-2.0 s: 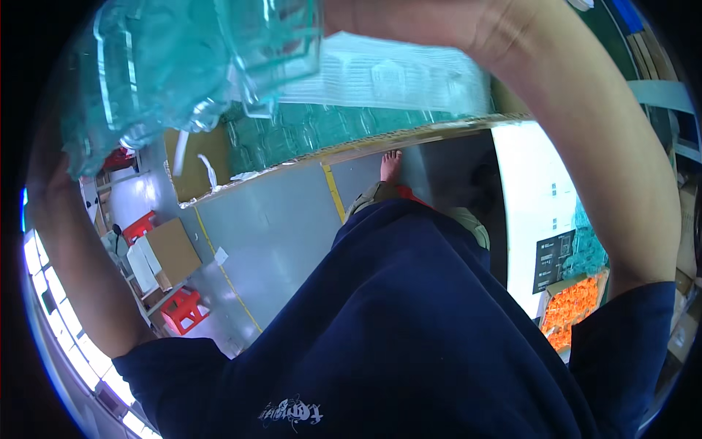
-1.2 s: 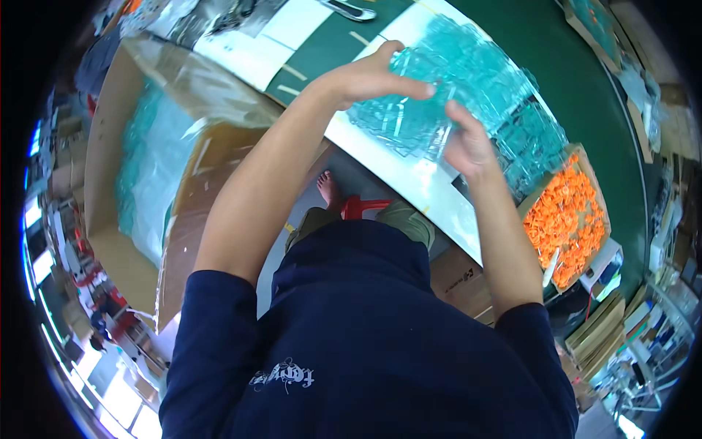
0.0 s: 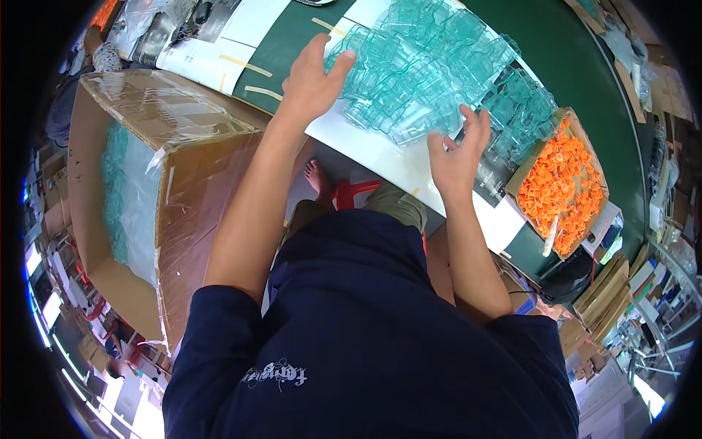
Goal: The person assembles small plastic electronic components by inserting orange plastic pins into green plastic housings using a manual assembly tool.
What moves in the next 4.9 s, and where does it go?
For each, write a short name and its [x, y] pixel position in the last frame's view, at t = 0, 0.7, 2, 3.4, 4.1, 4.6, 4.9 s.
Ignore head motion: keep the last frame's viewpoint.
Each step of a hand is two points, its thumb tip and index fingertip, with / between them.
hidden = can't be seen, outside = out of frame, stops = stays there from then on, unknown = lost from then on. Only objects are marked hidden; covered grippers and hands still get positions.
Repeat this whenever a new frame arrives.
bunch of clear green plastic housings: [395, 90] [390, 83] [402, 58] stops
bunch of clear green plastic housings: hidden hidden [130, 150] [129, 238] [110, 252] [135, 246] [144, 246]
white foam sheet: [140, 203] [140, 203] [140, 203] [140, 203] [136, 261] [170, 229] [170, 229]
left hand: [350, 57]/[327, 41] [356, 71]/[339, 52] [131, 193]/[108, 163] [115, 255]/[118, 243] [94, 268]/[93, 251] [118, 251]/[123, 242] [129, 251]/[133, 242]
right hand: [436, 127]/[467, 108] [440, 122]/[458, 97] [154, 107]/[135, 108] [117, 249]/[122, 235] [96, 255]/[94, 238] [108, 257]/[123, 245] [123, 254]/[127, 227]

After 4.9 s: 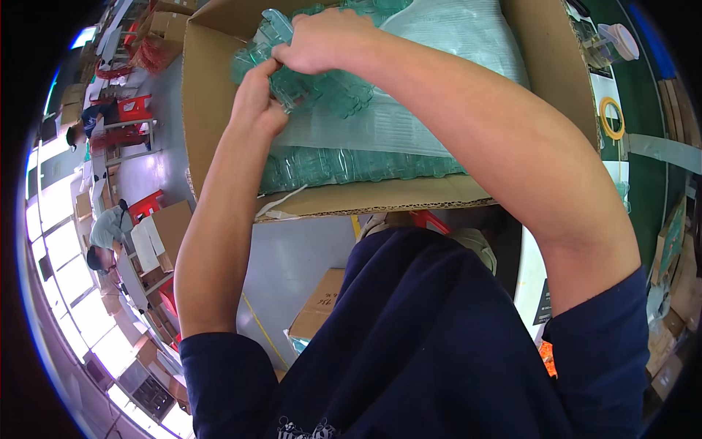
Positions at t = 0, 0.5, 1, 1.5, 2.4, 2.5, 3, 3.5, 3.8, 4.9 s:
bunch of clear green plastic housings: [305, 77] [309, 63] [305, 59] [368, 59] [600, 280] [599, 284] [566, 267] [580, 273] [578, 297] [578, 297]
white foam sheet: [384, 115] [384, 115] [384, 115] [456, 117] [535, 181] [540, 186] [561, 180] [540, 180] [552, 238] hidden
left hand: [279, 58]/[290, 57] [281, 44]/[290, 45] [282, 14]/[297, 13] outside [601, 295]/[610, 276] [601, 296]/[613, 272] [602, 265]/[622, 251] [588, 261]/[605, 238] [583, 294]/[603, 274] [546, 303]/[561, 293]
right hand: [283, 52]/[310, 39] [283, 34]/[290, 35] [287, 4]/[296, 12] outside [600, 299]/[598, 288] [599, 296]/[595, 286] [569, 281]/[580, 279] [516, 290]/[530, 288] [534, 293]/[548, 296] unknown

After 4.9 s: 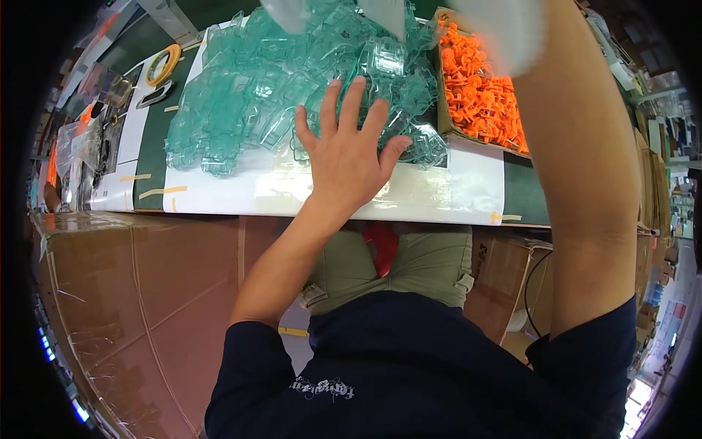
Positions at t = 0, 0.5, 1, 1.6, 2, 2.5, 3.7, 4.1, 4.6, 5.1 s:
white foam sheet: hidden [637, 87] [533, 305] [531, 310] hidden hidden hidden hidden hidden hidden
clear green plastic housing: hidden hidden hidden hidden hidden hidden hidden [357, 129] [380, 140] [396, 184]
left hand: [405, 138]/[382, 107] [393, 132]/[371, 97] [359, 115]/[348, 85] [352, 109]/[347, 87] [345, 143]/[350, 121] [324, 22]/outside [270, 87]/[263, 53] [327, 139]/[300, 90] [366, 181]/[332, 121] [363, 210]/[375, 176]

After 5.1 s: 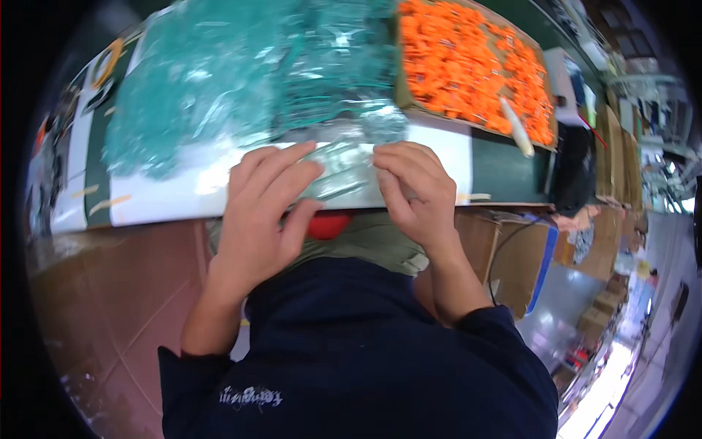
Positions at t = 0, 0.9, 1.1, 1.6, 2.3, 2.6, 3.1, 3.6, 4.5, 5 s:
white pen-shaped tool: [518, 128] [502, 119] [480, 105] [499, 119] [412, 207] [411, 179] [397, 171] [434, 186] [437, 173] [427, 184]
clear green plastic housing: [342, 171] [363, 180] [361, 172] [349, 179] stops
metal pin with orange wheels: hidden hidden hidden [475, 120] [379, 190] [360, 188] [343, 173] [369, 179] [366, 179] [358, 166]
left hand: [308, 203]/[317, 166] [352, 197]/[366, 173] [348, 190]/[358, 166] [371, 157]/[381, 145] [358, 215]/[380, 180] [337, 212]/[355, 172] [325, 200]/[317, 139] [359, 205]/[352, 147] [360, 204]/[363, 154] [350, 182]/[358, 144]
right hand: [390, 175]/[380, 165] [505, 111]/[502, 103] [474, 103]/[472, 99] [468, 106]/[459, 113] [392, 158]/[393, 178] [381, 178]/[379, 179] [379, 168]/[380, 148] [533, 150]/[504, 184] [547, 164]/[504, 194] [504, 144]/[469, 175]

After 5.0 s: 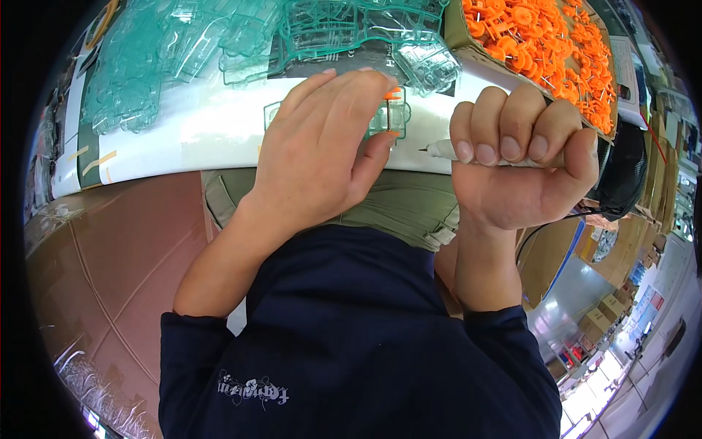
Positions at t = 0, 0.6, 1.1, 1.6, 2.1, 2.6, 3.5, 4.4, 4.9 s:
white pen-shaped tool: [483, 154] [441, 95] hidden hidden hidden [488, 121] [474, 173] [496, 156] [577, 105]
clear green plastic housing: [356, 119] [362, 121] [366, 118] [358, 113] [352, 117] [371, 110] hidden hidden hidden
metal pin with orange wheels: [391, 113] [392, 119] [392, 116] [394, 131] [392, 135] [392, 112] hidden hidden hidden
clear green plastic housing: hidden hidden hidden hidden hidden hidden hidden [426, 122] [381, 123]
left hand: [378, 133]/[394, 83] [376, 136]/[388, 88] [377, 137]/[386, 88] [384, 135]/[390, 102] [385, 133]/[390, 101] [363, 147]/[385, 91] unknown
right hand: [592, 127]/[545, 156] [535, 41]/[501, 91] [494, 26]/[482, 77] [558, 119]/[508, 157] [534, 109]/[474, 152] [446, 112]/[427, 111] [437, 168]/[431, 143] [460, 147]/[452, 133] [554, 85]/[554, 84]

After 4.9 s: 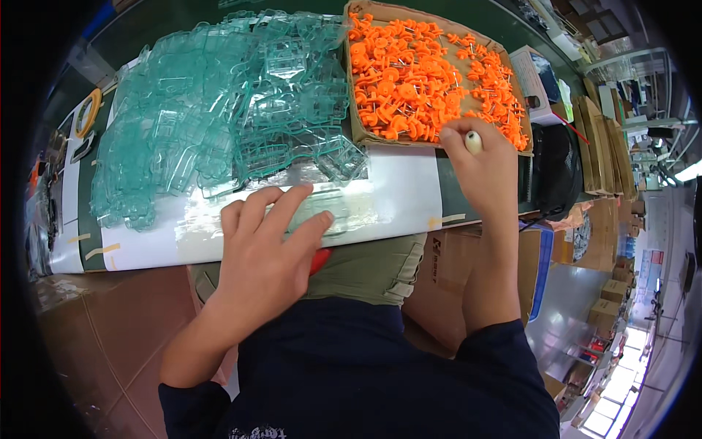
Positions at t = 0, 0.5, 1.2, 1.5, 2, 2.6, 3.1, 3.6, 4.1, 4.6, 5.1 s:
white pen-shaped tool: [473, 143] [446, 81] [391, 160] [399, 212] [386, 218] [390, 223] [390, 227] [379, 199] hidden hidden hidden
clear green plastic housing: [318, 213] [329, 218] [299, 220] [299, 220] [299, 220] [299, 220] [299, 220] [313, 218] [309, 219] [302, 212] [301, 216]
metal pin with orange wheels: hidden hidden [346, 215] [336, 223] [339, 231] [332, 219] [335, 212] stops
left hand: [303, 240]/[316, 217] [321, 243]/[332, 224] [332, 238]/[332, 197] [333, 252]/[321, 200] [334, 260]/[317, 204] [328, 243]/[323, 197] [325, 229]/[336, 190] [328, 230]/[331, 189] [329, 229]/[328, 187] [332, 228]/[330, 194] [329, 231]/[330, 194]
right hand: [448, 136]/[450, 134] [430, 85]/[439, 84] [348, 170]/[353, 178] [474, 132]/[446, 182] [527, 183]/[475, 236] [507, 178]/[467, 225] [480, 173]/[449, 219] [445, 144]/[414, 192] [387, 122]/[380, 178] [437, 176]/[413, 223] [395, 163]/[385, 211]

